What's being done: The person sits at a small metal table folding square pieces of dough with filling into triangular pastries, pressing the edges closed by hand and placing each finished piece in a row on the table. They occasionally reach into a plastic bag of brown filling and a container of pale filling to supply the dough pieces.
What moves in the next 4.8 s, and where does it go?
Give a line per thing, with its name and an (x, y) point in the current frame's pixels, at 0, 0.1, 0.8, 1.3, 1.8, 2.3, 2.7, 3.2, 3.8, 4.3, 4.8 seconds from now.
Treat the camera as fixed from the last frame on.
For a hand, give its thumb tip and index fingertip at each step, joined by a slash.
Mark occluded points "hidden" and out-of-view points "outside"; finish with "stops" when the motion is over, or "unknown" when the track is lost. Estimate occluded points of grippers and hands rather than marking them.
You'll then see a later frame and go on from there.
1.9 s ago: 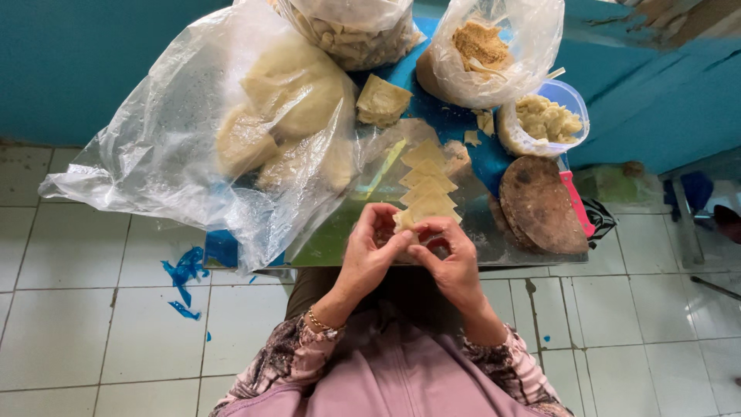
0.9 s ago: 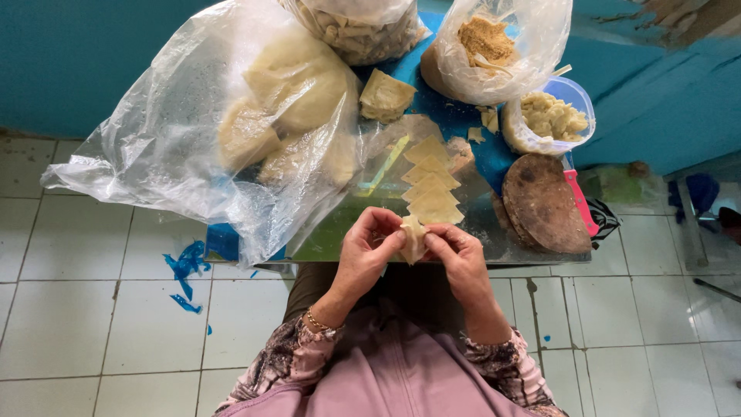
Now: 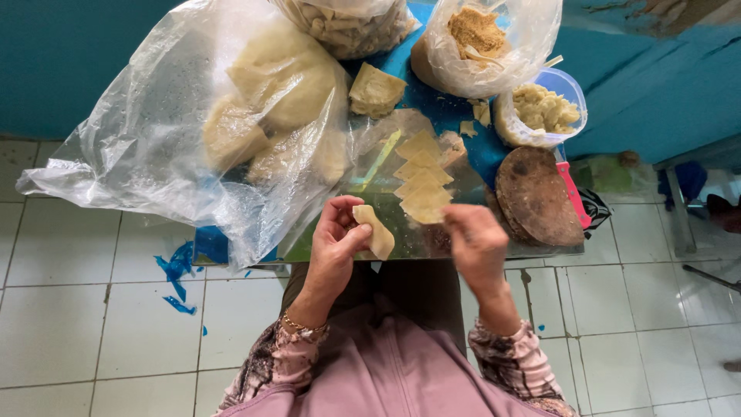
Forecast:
thin square dough wrapper: (374, 232) (375, 232) (410, 237) (375, 243) (380, 239) (379, 240) (376, 239) (434, 265) (428, 248) (434, 249) (434, 249)
thin square dough wrapper: hidden hidden (418, 248) (446, 230) (429, 236) (444, 225) (429, 236) stops
left hand: (366, 226)/(359, 203) (368, 227)/(361, 202) (395, 232)/(397, 224) (360, 236)/(360, 226) (367, 235)/(365, 227) (364, 234)/(363, 225) (362, 233)/(360, 225) (423, 264)/(424, 253) (412, 258)/(411, 253) stops
right hand: (451, 221)/(448, 211) (434, 236)/(429, 225) (420, 244)/(417, 236) (467, 231)/(468, 219) (435, 253)/(428, 238) (462, 224)/(459, 216) (434, 253)/(428, 240) (473, 248)/(437, 241) (441, 244)/(441, 233) (510, 181)/(524, 157) (519, 150)/(535, 126)

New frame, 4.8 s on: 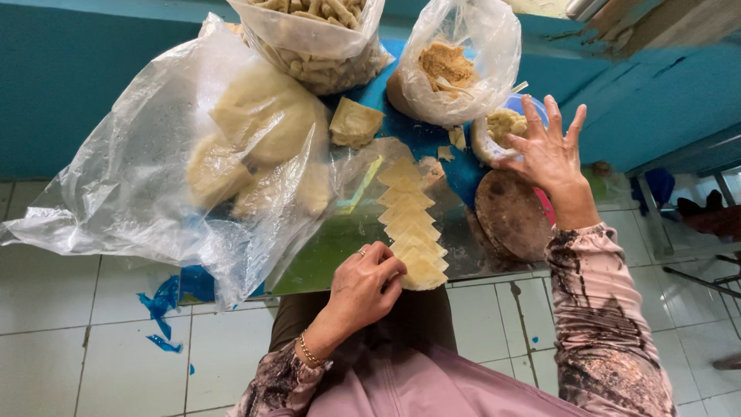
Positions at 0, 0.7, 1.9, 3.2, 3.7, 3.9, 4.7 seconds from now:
left hand: (396, 277)/(399, 274) (394, 276)/(398, 272) (401, 281)/(405, 274) (390, 228)/(400, 208) (390, 227)/(397, 209) (390, 230)/(397, 209) (385, 220)/(393, 192)
right hand: (496, 168)/(509, 145) (476, 157)/(495, 137) (438, 213)/(414, 201) (440, 198)/(401, 188) (500, 157)/(504, 136) (509, 149)/(508, 142) (436, 185)/(395, 168)

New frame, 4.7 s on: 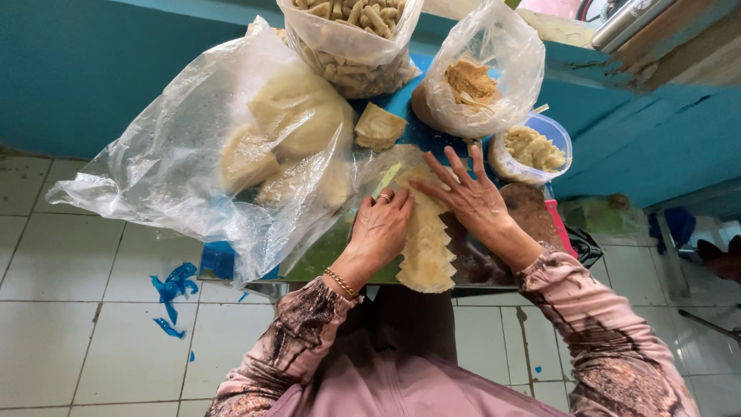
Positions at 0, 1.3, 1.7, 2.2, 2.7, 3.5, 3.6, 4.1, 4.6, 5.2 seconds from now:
left hand: (397, 226)/(407, 199) (402, 220)/(408, 197) (402, 220)/(409, 199) (404, 220)/(410, 198) (412, 263)/(410, 255) (409, 280)/(408, 277) (409, 281)/(408, 277) (408, 282)/(409, 278) (407, 282)/(410, 278) (403, 287)/(408, 281)
right hand: (450, 197)/(412, 176) (452, 176)/(428, 152) (449, 175)/(430, 155) (446, 177)/(431, 158) (453, 275)/(422, 251) (531, 197)/(525, 166) (531, 166)/(538, 142) (534, 177)/(533, 144) (509, 203)/(497, 187) (477, 95)/(479, 94)

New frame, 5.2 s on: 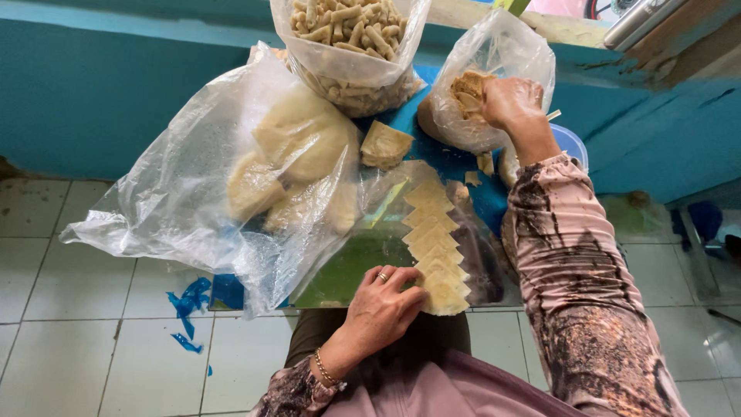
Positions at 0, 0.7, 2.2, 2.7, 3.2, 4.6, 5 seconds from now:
small white plastic spoon: (494, 111) (508, 111) (471, 278) (498, 89) (493, 109) stops
left hand: (417, 306)/(421, 299) (414, 288)/(416, 280) (425, 306)/(430, 292) (423, 306)/(422, 288) (417, 301)/(410, 288) (427, 316)/(428, 301) (425, 303)/(426, 297)
right hand: (485, 102)/(487, 101) (519, 99)/(512, 98) (483, 271)/(473, 269) (516, 75)/(517, 76) (463, 301)/(472, 294) (441, 304)/(443, 295) (443, 304)/(439, 294)

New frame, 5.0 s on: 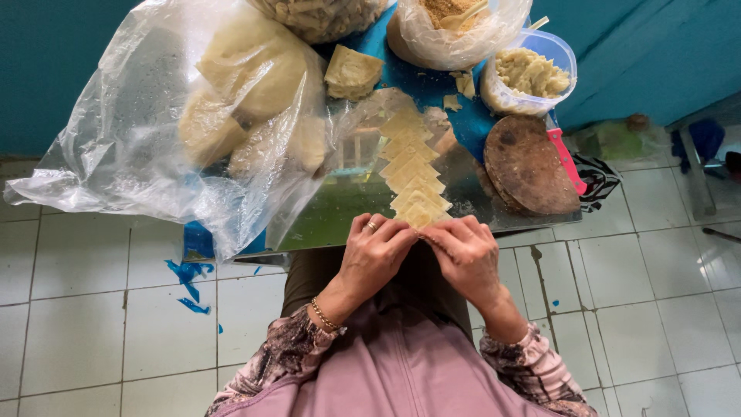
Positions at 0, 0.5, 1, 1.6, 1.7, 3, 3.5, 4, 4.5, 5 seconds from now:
thin square dough wrapper: (419, 232) (419, 228) (419, 227) (421, 218) (419, 216) (419, 208) (418, 204) (421, 192) hidden hidden
left hand: (412, 240)/(412, 234) (411, 226)/(408, 222) (411, 228)/(409, 227) (417, 223)/(414, 221) (414, 225)/(414, 224) (411, 217)/(411, 214) (409, 208)/(408, 206) (421, 196)/(411, 194) (403, 212)/(396, 212) (411, 238)/(405, 235)
right hand: (430, 239)/(425, 230) (428, 235)/(426, 225) (424, 228)/(425, 224) (424, 216)/(429, 214) (425, 218)/(429, 214) (423, 214)/(428, 210) (433, 211)/(427, 201) (426, 203)/(428, 188) (413, 36)/(411, 27) (471, 20)/(490, 23)

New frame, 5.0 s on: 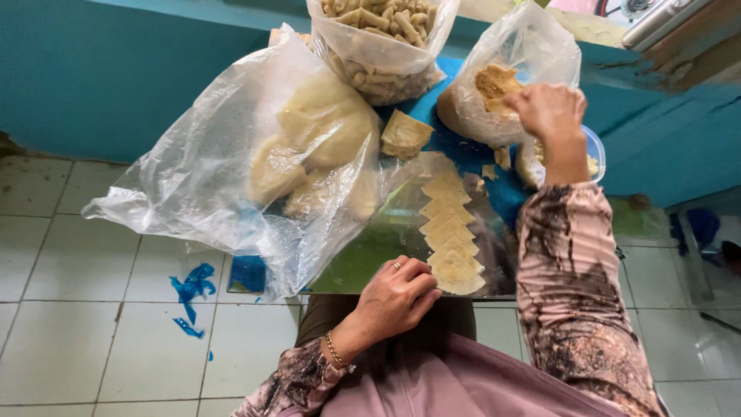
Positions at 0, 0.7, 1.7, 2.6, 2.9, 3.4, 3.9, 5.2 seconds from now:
small white plastic spoon: hidden (508, 95) (494, 103) (463, 273) (467, 272) (506, 222) hidden (505, 101)
left hand: (437, 294)/(432, 290) (435, 278)/(430, 275) (422, 274)/(419, 272) (436, 289)/(450, 272) (434, 291)/(448, 276) (416, 281)/(418, 269) (426, 286)/(418, 276) (437, 295)/(440, 286)
right hand: (505, 99)/(520, 104) (524, 86)/(525, 89) (509, 88)/(515, 97) (481, 273)/(482, 266) (485, 282)/(485, 267) (536, 230)/(532, 223) (511, 103)/(509, 83) (453, 297)/(460, 281)

